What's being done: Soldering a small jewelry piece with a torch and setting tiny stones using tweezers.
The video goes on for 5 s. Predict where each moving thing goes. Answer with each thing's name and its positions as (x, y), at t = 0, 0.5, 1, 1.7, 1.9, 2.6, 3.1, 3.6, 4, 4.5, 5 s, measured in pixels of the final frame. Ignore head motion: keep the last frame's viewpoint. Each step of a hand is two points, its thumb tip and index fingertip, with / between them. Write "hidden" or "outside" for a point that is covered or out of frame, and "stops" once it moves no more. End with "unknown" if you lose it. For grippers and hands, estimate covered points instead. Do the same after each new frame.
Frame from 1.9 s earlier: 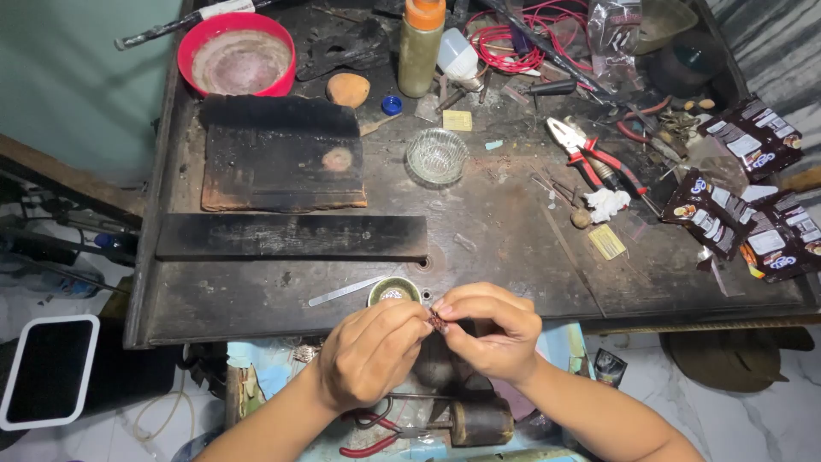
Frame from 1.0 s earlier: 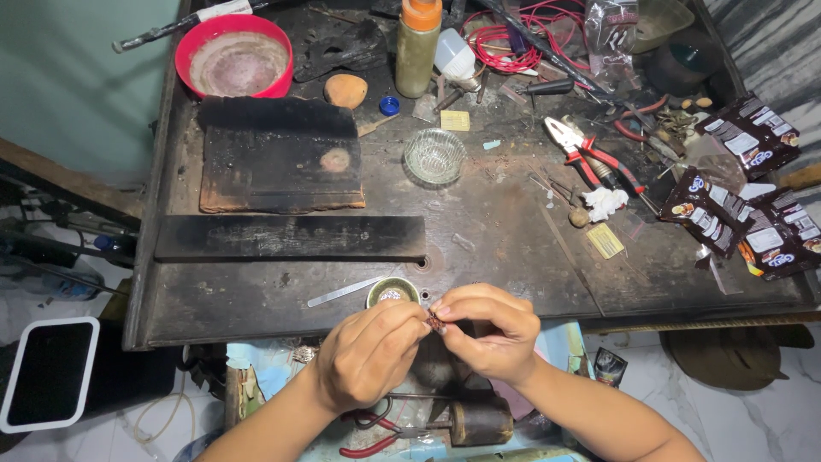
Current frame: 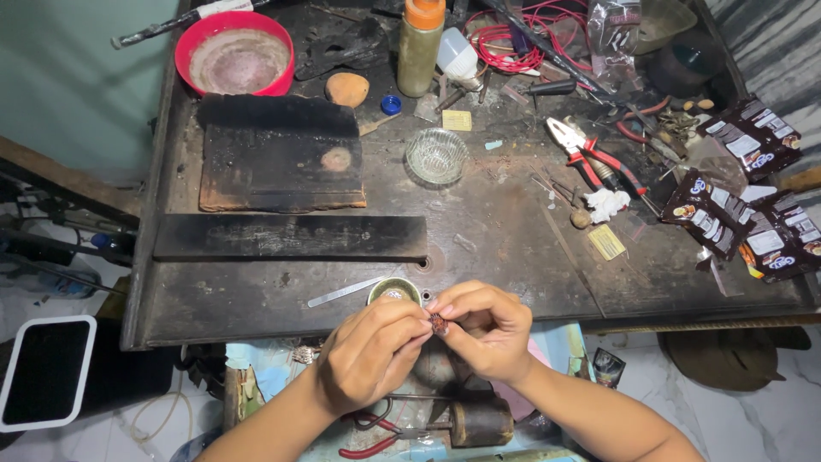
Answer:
small copper-colored jewelry piece: (437, 323) (437, 324) (437, 324) (437, 325) (437, 325) (436, 324) (436, 323) (441, 300) (440, 289) (435, 306) (430, 300)
left hand: (422, 337)/(422, 325) (421, 337)/(424, 325) (421, 336)/(422, 324) (422, 336)/(425, 324) (419, 336)/(425, 324) (420, 335)/(424, 323) (420, 336)/(423, 324) (408, 321)/(412, 307) (410, 308)/(409, 299) (420, 312)/(417, 299) (418, 313)/(417, 299)
right hand: (436, 321)/(446, 317) (438, 321)/(445, 317) (437, 322)/(444, 318) (437, 322)/(444, 318) (438, 323)/(443, 319) (437, 322)/(444, 318) (438, 322)/(443, 318) (448, 305)/(452, 297) (446, 290)/(450, 284) (442, 306)/(447, 304) (433, 309)/(440, 286)

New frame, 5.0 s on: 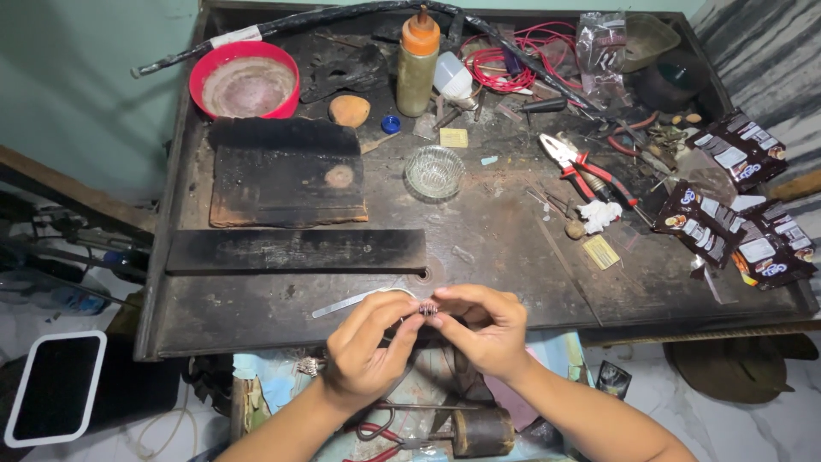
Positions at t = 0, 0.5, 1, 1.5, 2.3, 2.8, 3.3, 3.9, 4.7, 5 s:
small copper-colored jewelry piece: (428, 308) (428, 306) (425, 303) (416, 295) (341, 244) stops
blue-lined workbench drawer: (410, 417) (410, 417) (410, 417) (410, 417) (410, 417) (410, 417) (410, 417) (410, 417) (410, 385) (417, 374)
left hand: (417, 320)/(415, 307) (416, 318)/(413, 303) (413, 313)/(412, 302) (413, 306)/(408, 293) (341, 254)/(333, 249) (342, 258)/(330, 250) (340, 257)/(329, 246) (334, 263)/(323, 247) (16, 303)/(5, 280) (134, 243)/(138, 237)
right hand: (432, 317)/(438, 295) (429, 315)/(429, 296) (430, 313)/(428, 294) (428, 300)/(420, 285) (431, 292)/(434, 315) (423, 308)/(444, 350) (413, 324)/(425, 350) outside (359, 453)/(378, 420) (339, 444)/(354, 444)

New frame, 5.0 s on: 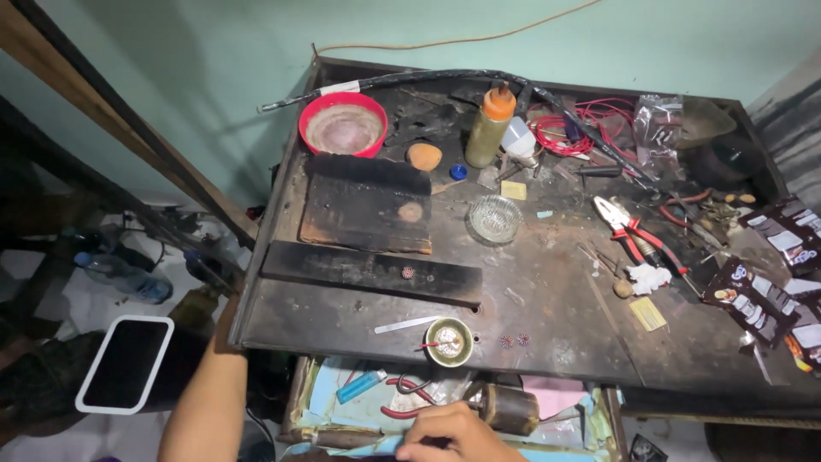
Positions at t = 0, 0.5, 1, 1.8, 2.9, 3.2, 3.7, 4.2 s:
metal gas soldering torch: hidden (77, 328) (371, 374) (453, 390) (401, 402) (369, 395) (371, 398) (388, 394)
blue lighter: (361, 385) (361, 385) (361, 385) (398, 351) (367, 417) hidden hidden hidden
left hand: (222, 246)/(226, 241) (96, 344)/(112, 354) (334, 415)/(358, 408) (409, 341)/(415, 340) (401, 431)/(397, 418) (364, 419)/(357, 389) (370, 425)/(364, 402) (384, 415)/(382, 398)
right hand: (395, 451)/(406, 455) (406, 440)/(412, 447) (370, 430)/(349, 395) (449, 457)/(466, 396) outside/(410, 404) outside/(412, 388) outside/(422, 448) (436, 461)/(425, 446)

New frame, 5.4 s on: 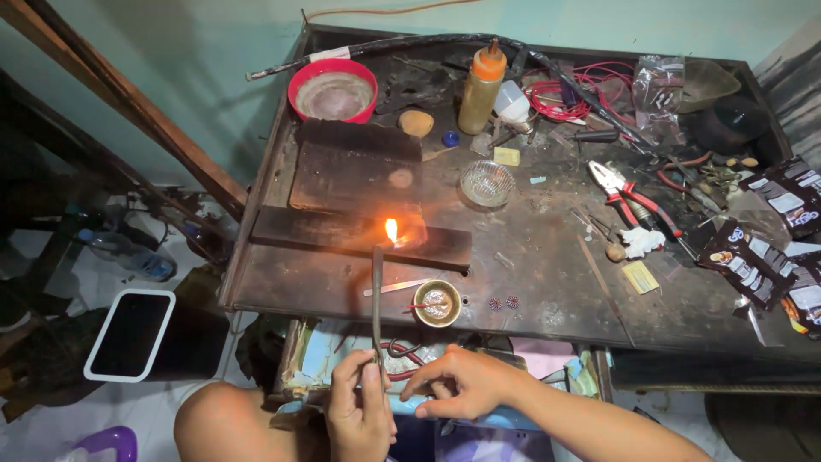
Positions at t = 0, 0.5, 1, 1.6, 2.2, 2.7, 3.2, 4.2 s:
metal gas soldering torch: (377, 349) (365, 347) (356, 346) (365, 349) (368, 349) stops
left hand: (371, 373)/(373, 354) (360, 368)/(362, 350) (354, 367)/(350, 350) (359, 375)/(360, 357) (362, 377)/(365, 357) stops

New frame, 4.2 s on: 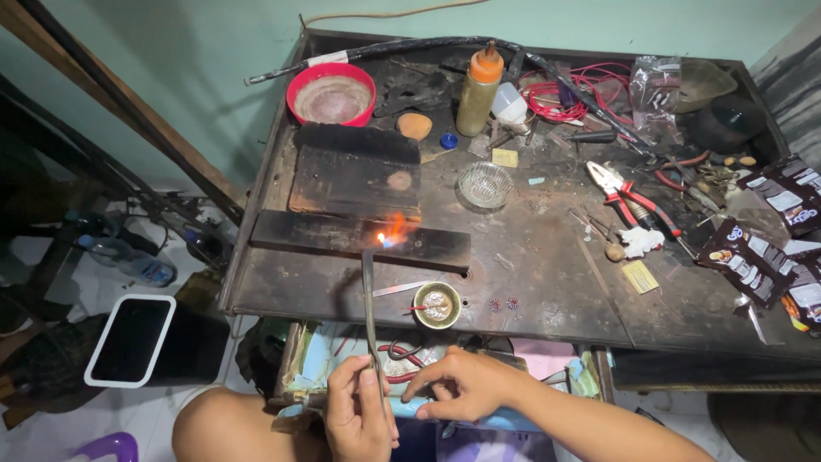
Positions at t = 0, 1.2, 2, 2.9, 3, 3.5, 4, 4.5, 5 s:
metal gas soldering torch: (373, 350) (371, 353) (373, 349) (355, 332) (353, 337) (368, 352) (401, 354) (321, 331) (360, 351)
left hand: (368, 377)/(370, 360) (365, 384)/(369, 366) (366, 376)/(369, 357) (347, 354)/(351, 337) (343, 363)/(348, 343) (362, 381)/(366, 362) (396, 382)/(400, 366) (307, 350)/(312, 333) (352, 379)/(355, 360)

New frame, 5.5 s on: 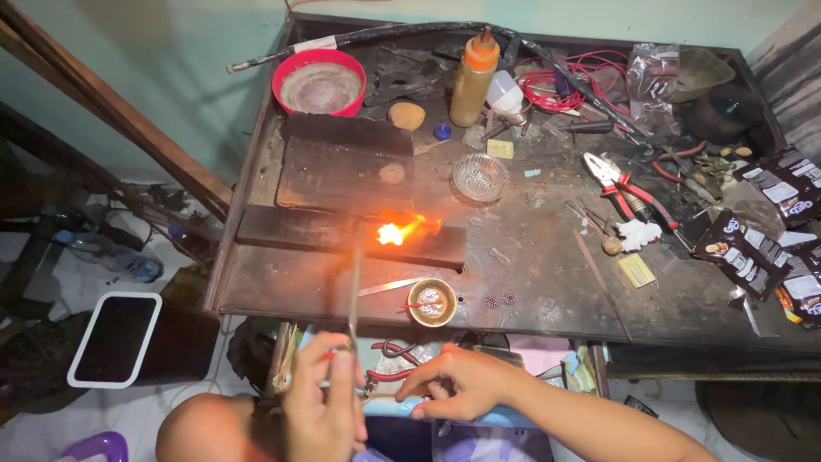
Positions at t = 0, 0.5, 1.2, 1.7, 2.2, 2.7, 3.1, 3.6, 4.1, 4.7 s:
metal gas soldering torch: (353, 330) (308, 327) (365, 349) (306, 329) (323, 336) (384, 351) (357, 343) (304, 327) (316, 335) (350, 343)
left hand: (343, 356)/(345, 338) (292, 349)/(296, 335) (356, 378)/(362, 357) (291, 349)/(296, 331) (311, 363)/(312, 345) (383, 379)/(384, 367) (349, 371)/(352, 351) (287, 351)/(294, 333) (302, 363)/(306, 346) (343, 374)/(343, 357)

